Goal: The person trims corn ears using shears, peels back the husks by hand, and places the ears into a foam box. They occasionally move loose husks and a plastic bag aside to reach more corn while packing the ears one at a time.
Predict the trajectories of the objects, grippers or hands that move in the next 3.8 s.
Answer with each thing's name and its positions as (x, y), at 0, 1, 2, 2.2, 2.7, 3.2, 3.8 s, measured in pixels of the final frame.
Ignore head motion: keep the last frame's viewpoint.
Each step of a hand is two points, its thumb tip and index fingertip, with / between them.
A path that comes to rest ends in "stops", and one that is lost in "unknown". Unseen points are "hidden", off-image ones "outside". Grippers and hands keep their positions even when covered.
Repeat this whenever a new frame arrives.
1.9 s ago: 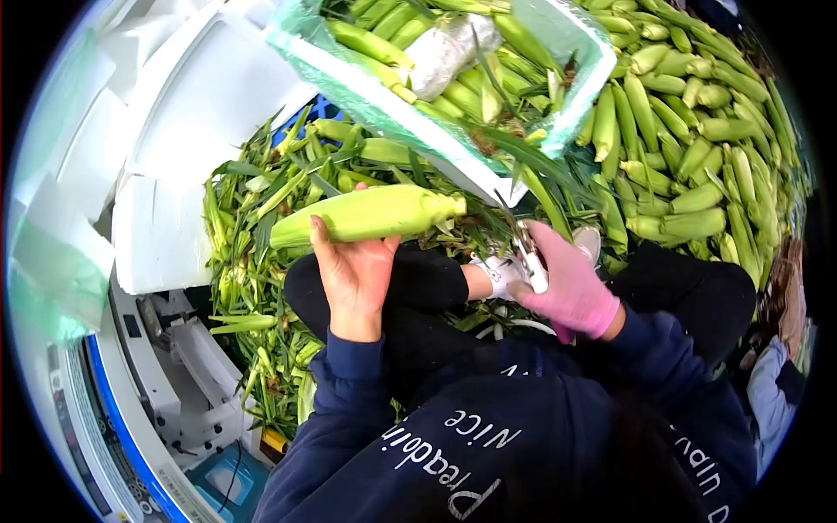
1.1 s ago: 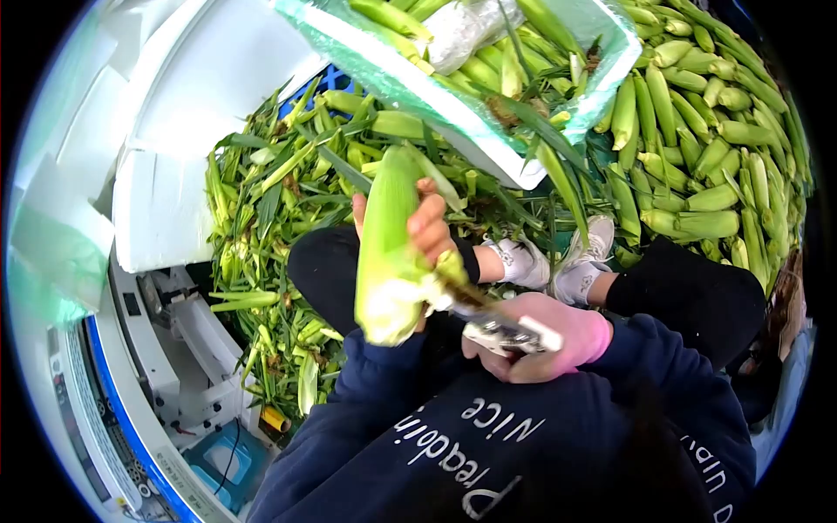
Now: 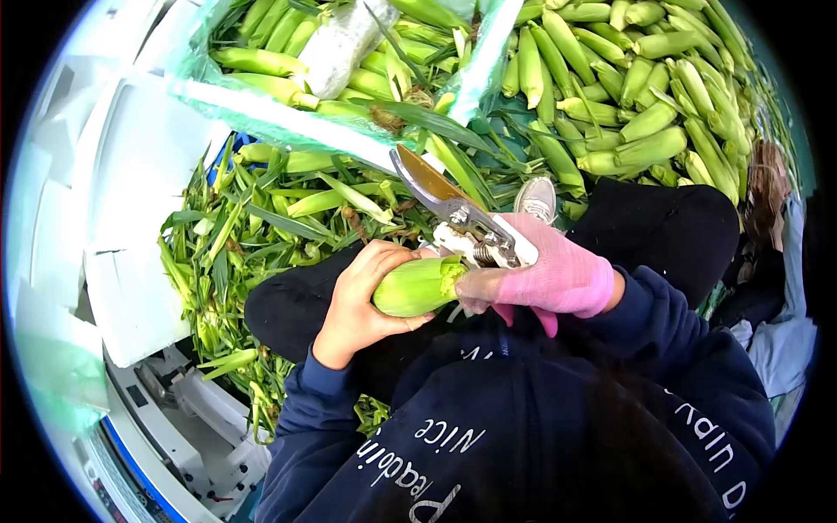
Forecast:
pruning shears with pink handles: (473, 229) (585, 172) (690, 87) (633, 116) (471, 204) (413, 243) (401, 238)
green ear of corn: (418, 286) (519, 234) hidden hidden hidden hidden hidden
green ear of corn: (258, 60) (258, 60) outside (334, 12) (397, 217) (275, 245) (298, 241)
left hand: (428, 313)/(416, 256) (462, 194)/(458, 163) (290, 28)/outside (320, 36)/(347, 24) (406, 266)/(379, 205) (241, 249)/(282, 218) (267, 248)/(276, 224)
right hand: (462, 284)/(467, 280) (571, 197)/(535, 190) (690, 96)/(657, 80) (622, 150)/(609, 104) (484, 238)/(463, 180) (406, 280)/(391, 259) (381, 275)/(383, 220)

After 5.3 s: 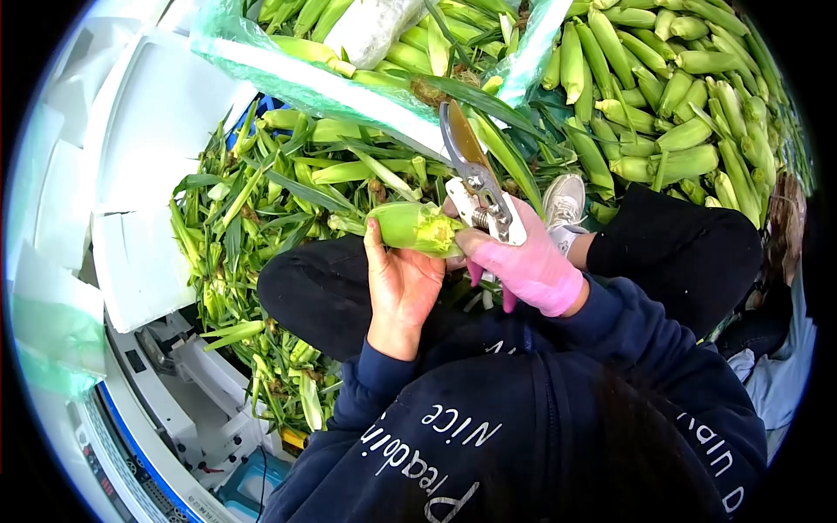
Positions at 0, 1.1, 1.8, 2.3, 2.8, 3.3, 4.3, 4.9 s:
pruning shears with pink handles: (481, 196) (484, 215) (530, 220) (685, 192) (766, 173) (595, 272) (484, 202) (458, 289)
green ear of corn: (413, 228) (447, 209) (473, 237) (618, 219) hidden hidden hidden hidden
green ear of corn: (303, 50) (303, 50) (303, 50) (303, 50) (320, 57) outside (377, 291) (287, 230)
left hand: (362, 221)/(401, 202) (455, 243)/(438, 266) (469, 263)/(447, 285) (584, 241)/(578, 238) (306, 51)/(314, 43) outside (361, 287)/(403, 252) (231, 281)/(249, 224)
right hand: (460, 241)/(449, 215) (474, 233)/(475, 217) (512, 258)/(504, 232) (674, 219)/(656, 188) (760, 193)/(742, 161) (588, 321)/(564, 296) (496, 239)/(486, 221) (450, 342)/(435, 262)

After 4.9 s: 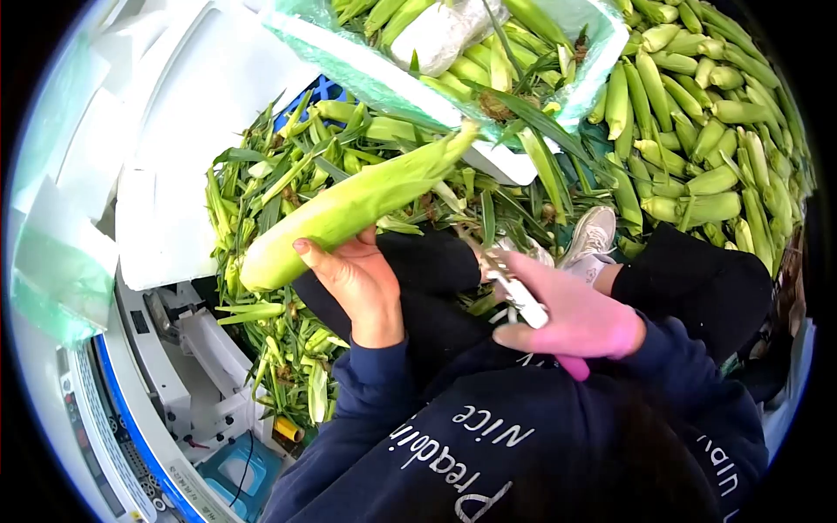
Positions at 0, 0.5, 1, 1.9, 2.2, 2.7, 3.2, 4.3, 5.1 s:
pruning shears with pink handles: (513, 288) (491, 251) (481, 251) (551, 233) (654, 253) (791, 200) hidden (596, 364) (611, 273)
green ear of corn: (351, 209) (414, 216) (376, 232) (432, 235) (653, 216) (775, 176) hidden hidden hidden
bunch of loose corn husks: (536, 124) (536, 124) (536, 124) (536, 124) (536, 124) (552, 88) (508, 97) (279, 82) hidden
left hand: (289, 247)/(309, 197) (363, 247)/(377, 207) (336, 245)/(368, 214) (391, 224)/(434, 209) (640, 246)/(617, 190) (561, 100)/(558, 62) (491, 106)/(506, 92) (414, 174)/(420, 143) (499, 6)/outside
right hand: (502, 336)/(492, 262) (476, 300)/(472, 226) (465, 292)/(465, 246) (527, 265)/(514, 244) (632, 259)/(619, 223) unknown

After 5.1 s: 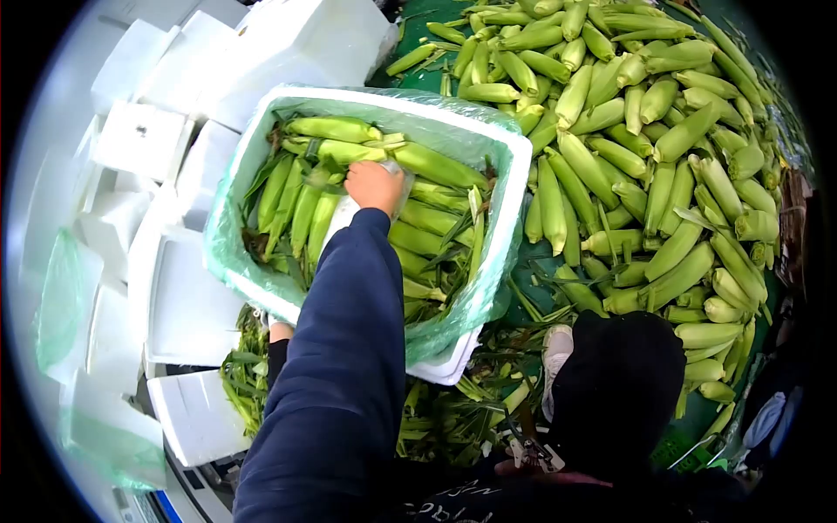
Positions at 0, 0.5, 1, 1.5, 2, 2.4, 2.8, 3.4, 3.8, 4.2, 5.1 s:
pruning shears with pink handles: (530, 451) (518, 445) (524, 448) (527, 444) (525, 442) (530, 448) (544, 448) (546, 451) (545, 442) (544, 440) (581, 446)
green ear of corn: (438, 166) (438, 166) (438, 166) (438, 166) (520, 164) (576, 266) stops
white filled plastic bag: (360, 203) (381, 211) (376, 209) (357, 225) (443, 263) (407, 247) (400, 281) (393, 245) (323, 131) (344, 12) hidden
left hand: (397, 175)/(367, 168) (392, 185)/(367, 180) (374, 163)/(377, 157) (369, 152)/(354, 183) (480, 221)/(470, 214) (499, 274)/(500, 243) (452, 355)/(473, 325) (402, 211)/(379, 209) (197, 3)/(193, 19) outside/(239, 9) (570, 306)/(547, 289)
right hand: (517, 454)/(503, 429) (515, 455)/(506, 422) (498, 474)/(493, 436) (521, 462)/(509, 442) (533, 446)/(523, 409) (548, 428)/(536, 391) (560, 415)/(546, 378) (569, 416)/(552, 380) (572, 426)/(554, 389) (581, 440)/(565, 405) (577, 489)/(550, 452)

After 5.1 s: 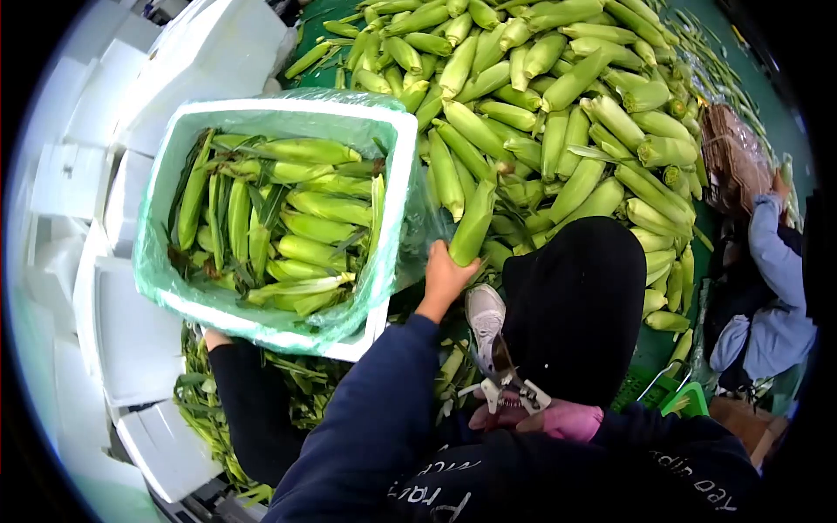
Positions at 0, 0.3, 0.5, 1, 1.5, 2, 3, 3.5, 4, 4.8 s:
pruning shears with pink handles: (510, 390) (486, 391) (401, 455) (376, 487) (365, 474) (354, 428) (333, 455) (314, 499) (359, 434) (383, 420)
green ear of corn: (472, 225) (379, 347) (334, 440) (353, 499) (331, 479) (267, 450) (271, 439) (308, 498) (306, 497) (372, 437)
left hand: (477, 262)/(451, 250) (375, 366)/(387, 340) (350, 461)/(329, 431) (359, 520)/(341, 478) (325, 490)/(325, 459) (241, 461)/(250, 433) (251, 456)/(251, 420) (281, 501)/(301, 462) (326, 507)/(310, 481) (394, 441)/(354, 422)
right hand: (519, 434)/(481, 402) (480, 443)/(448, 377) (419, 499)/(390, 431) (400, 506)/(377, 482) (381, 504)/(362, 474) (372, 453)/(352, 423) (342, 474)/(333, 450) outside/(306, 506) (370, 452)/(380, 446) (373, 454)/(365, 433)

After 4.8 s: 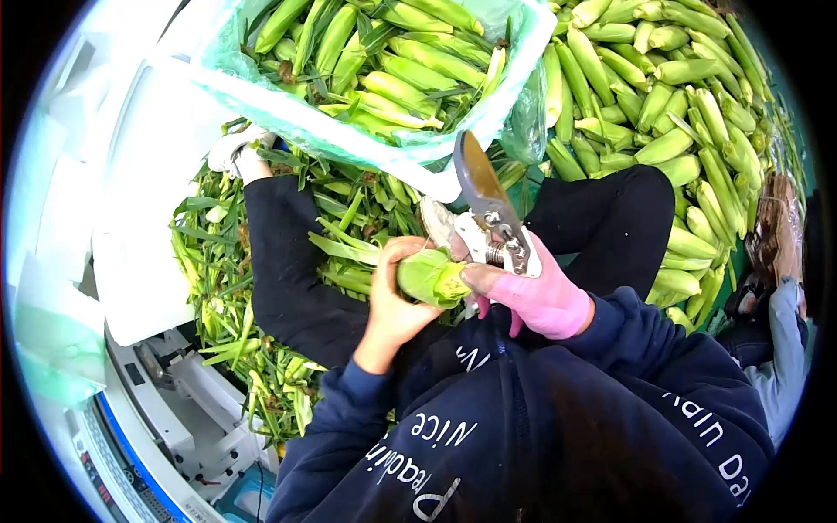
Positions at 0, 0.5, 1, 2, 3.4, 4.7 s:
pruning shears with pink handles: (497, 229) (686, 202) (732, 222) (464, 168) (446, 203) (438, 262)
green ear of corn: (433, 278) (591, 225) hidden hidden hidden hidden
green ear of corn: (336, 37) (336, 37) (343, 21) (391, 189) (315, 281) (393, 287)
left hand: (455, 295)/(419, 252) (496, 251)/(483, 179) (357, 28)/(342, 27) (383, 239)/(353, 189) (318, 336)/(288, 283) (386, 294)/(392, 256)
right hand: (468, 273)/(456, 250) (653, 223)/(639, 197) (730, 232)/(719, 214) (460, 221)/(434, 155) (439, 238)/(439, 207) (446, 296)/(425, 251)

